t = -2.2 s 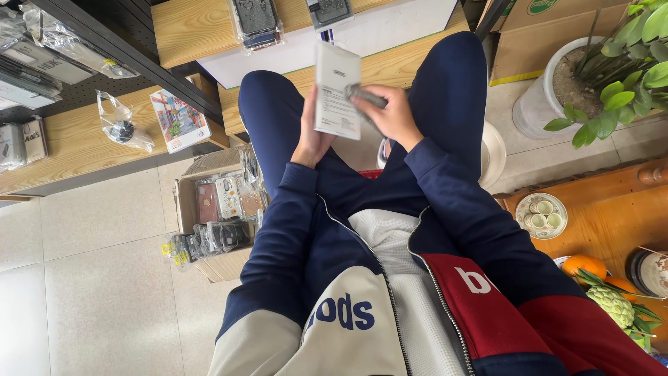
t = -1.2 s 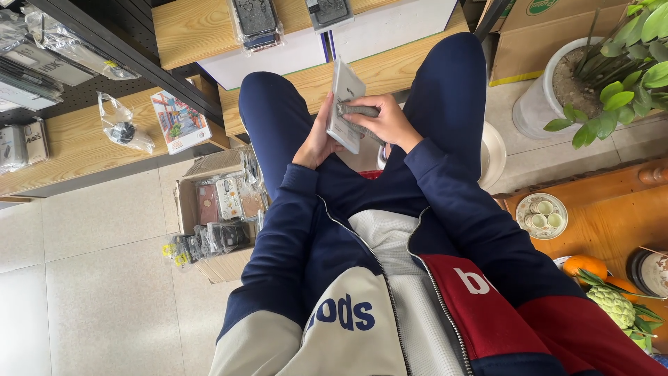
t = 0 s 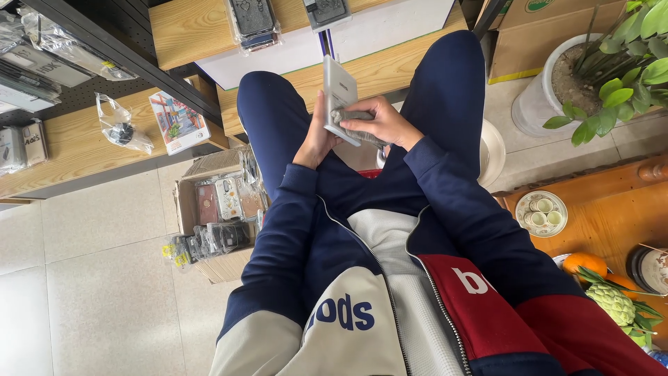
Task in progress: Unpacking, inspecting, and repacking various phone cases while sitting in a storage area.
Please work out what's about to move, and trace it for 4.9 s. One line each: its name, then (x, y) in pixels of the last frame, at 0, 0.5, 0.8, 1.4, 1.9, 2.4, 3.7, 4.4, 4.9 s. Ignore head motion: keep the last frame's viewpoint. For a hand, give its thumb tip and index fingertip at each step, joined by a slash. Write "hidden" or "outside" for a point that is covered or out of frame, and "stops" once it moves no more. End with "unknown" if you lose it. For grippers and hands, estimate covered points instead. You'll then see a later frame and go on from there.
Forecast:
white phone case in retail box: (340, 98) (340, 92) (331, 88) (328, 84) (337, 90) (342, 94) (373, 37) outside outside
grey cleaning cloth: (355, 118) (363, 102) (360, 103) (367, 97) (379, 91) (388, 84) (370, 99) (335, 51) (296, 44)
left hand: (321, 86)/(346, 101) (318, 81)/(344, 89) (307, 75)/(337, 81) (295, 83)/(332, 85) (309, 89)/(337, 82) (315, 90)/(336, 89) (320, 88)/(326, 80) (306, 90)/(323, 84) (309, 88)/(327, 85)
right hand: (337, 126)/(336, 117) (346, 105)/(347, 96) (343, 104)/(345, 98) (349, 96)/(350, 89) (370, 79)/(368, 87) (380, 71)/(378, 71) (379, 72)/(376, 68) (326, 4)/(325, 39) (269, 9)/(279, 30)

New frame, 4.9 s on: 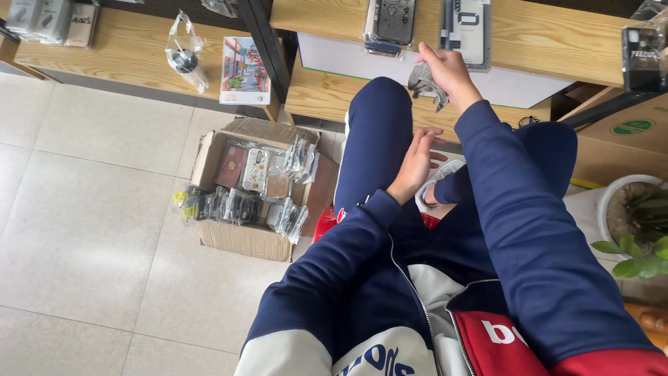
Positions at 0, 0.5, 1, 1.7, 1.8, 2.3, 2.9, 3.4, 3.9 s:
grey cleaning cloth: (426, 84) (419, 67) (428, 49) (482, 169) (481, 175) (503, 146) (500, 149) (493, 152) (503, 148)
clear doodle-print phone case in plastic sleeve: (395, 18) (395, 18) (404, 5) (472, 96) (464, 107) (456, 128) (465, 144) (461, 136) (464, 145)
left hand: (430, 133)/(443, 134) (439, 137)/(449, 143) (444, 142)/(458, 142) (496, 135)/(456, 124) (487, 141)/(468, 133) (456, 151)/(448, 130) (462, 164)/(461, 146) (455, 156)/(454, 138) (451, 167)/(454, 153)
right hand: (420, 44)/(414, 63) (407, 32)/(418, 49) (421, 9)/(424, 19) (491, 134)/(487, 138) (482, 147)/(479, 147) (504, 140)/(513, 135) (489, 144)/(495, 138) (479, 146)/(483, 140) (496, 142)/(500, 135)

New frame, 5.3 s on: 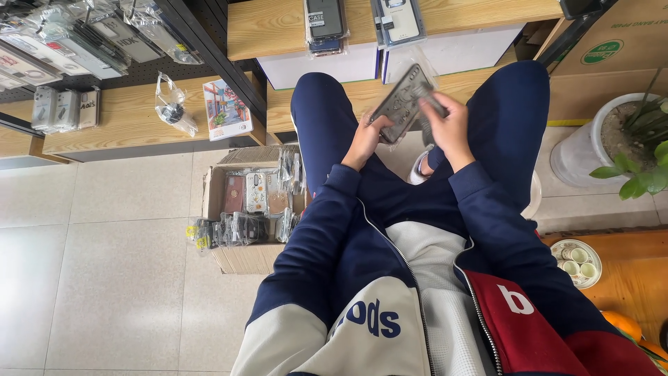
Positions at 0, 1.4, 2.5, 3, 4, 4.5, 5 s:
grey cleaning cloth: (430, 107) (450, 94) (413, 117) (420, 112) (433, 101) (436, 102) (429, 105)
clear doodle-print phone case in plastic sleeve: (402, 102) (416, 115) (403, 105) (392, 91) (397, 96) stops
left hand: (391, 120)/(396, 109) (405, 129)/(408, 121) (405, 136)/(397, 102) (382, 100)/(378, 85) (381, 102)/(384, 100) (380, 103)/(385, 103) (380, 102)/(382, 96)
right hand: (419, 100)/(420, 92) (446, 90)/(448, 83) (400, 115)/(400, 104) (408, 108)/(408, 98) (424, 96)/(427, 88) (428, 93)/(430, 85) (420, 99)/(422, 91)

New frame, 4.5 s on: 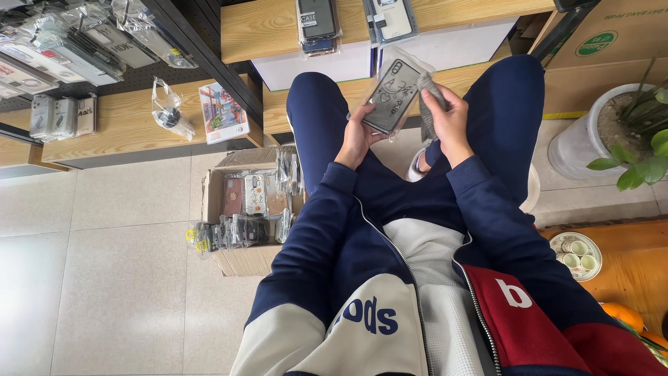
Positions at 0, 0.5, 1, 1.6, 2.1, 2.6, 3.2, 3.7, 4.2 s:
grey cleaning cloth: (430, 99) (423, 103) (422, 107) (437, 97) (435, 96) (423, 107) (410, 113) (413, 111) (421, 118)
clear doodle-print phone case in plastic sleeve: (392, 96) (390, 94) (389, 95) (402, 99) (408, 111) (407, 110) (398, 100) (389, 91) (374, 80)
left hand: (374, 102)/(380, 102) (374, 102)/(376, 95) (373, 102)/(379, 101) (387, 110)/(387, 96) (401, 128)/(399, 105) (403, 131)/(398, 100) (391, 115)/(387, 95) (377, 108)/(375, 91) (364, 102)/(358, 84)
right hand: (422, 91)/(424, 83) (414, 97)/(415, 89) (412, 99)/(413, 92) (429, 91)/(432, 84) (425, 90)/(427, 84) (408, 98)/(411, 90) (395, 112)/(396, 102) (400, 108)/(400, 99) (417, 96)/(418, 93)

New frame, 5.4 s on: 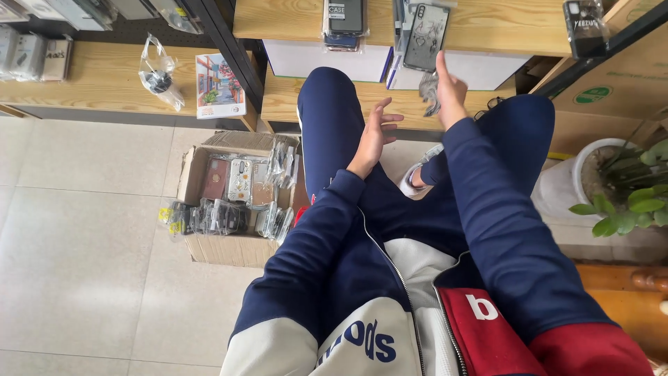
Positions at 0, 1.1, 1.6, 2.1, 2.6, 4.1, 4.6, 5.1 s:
grey cleaning cloth: (429, 94) (369, 72) (369, 61) (371, 42) (377, 36) (443, 118) (434, 137) (450, 133)
dark phone case with red sticker and CASE label: (344, 15) (344, 15) (350, 26) (354, 24) (356, 24) (424, 109) (421, 111) (433, 130)
left hand: (377, 108)/(392, 99) (380, 114)/(390, 113) (386, 114)/(399, 117) (393, 117)/(408, 117) (394, 118)/(407, 118) (409, 100)/(431, 104) (401, 107)/(424, 108) (420, 121)/(427, 130)
right hand: (438, 51)/(452, 86) (364, 39)/(373, 53) (367, 33)/(370, 38) (376, 9)/(377, 12) (387, 5)/(385, 16) (434, 118)/(432, 110) (418, 132)/(415, 124) (438, 126)/(433, 117)

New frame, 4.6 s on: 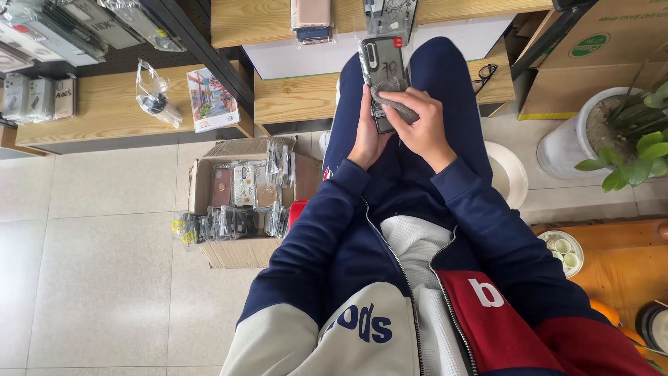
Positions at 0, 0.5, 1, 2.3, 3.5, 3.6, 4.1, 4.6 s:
grey cleaning cloth: (399, 108) (415, 102) (420, 97) (414, 103) (431, 95) (420, 101) stops
dark phone case with red sticker and CASE label: (385, 82) (400, 101) (402, 112) (396, 108) (397, 107) (392, 100) (389, 97) (386, 95)
left hand: (365, 81)/(393, 80) (386, 93)/(400, 103) (395, 95)/(410, 109) (383, 91)/(396, 103) (382, 89)/(404, 103) (368, 88)/(399, 98) (377, 84)/(385, 87) (376, 80)/(393, 89)
right hand: (382, 103)/(377, 95) (403, 96)/(396, 86) (410, 97)/(402, 83) (406, 101)/(399, 91) (424, 89)/(422, 78) (410, 96)/(406, 86) (408, 97)/(402, 88) (406, 100)/(401, 90)

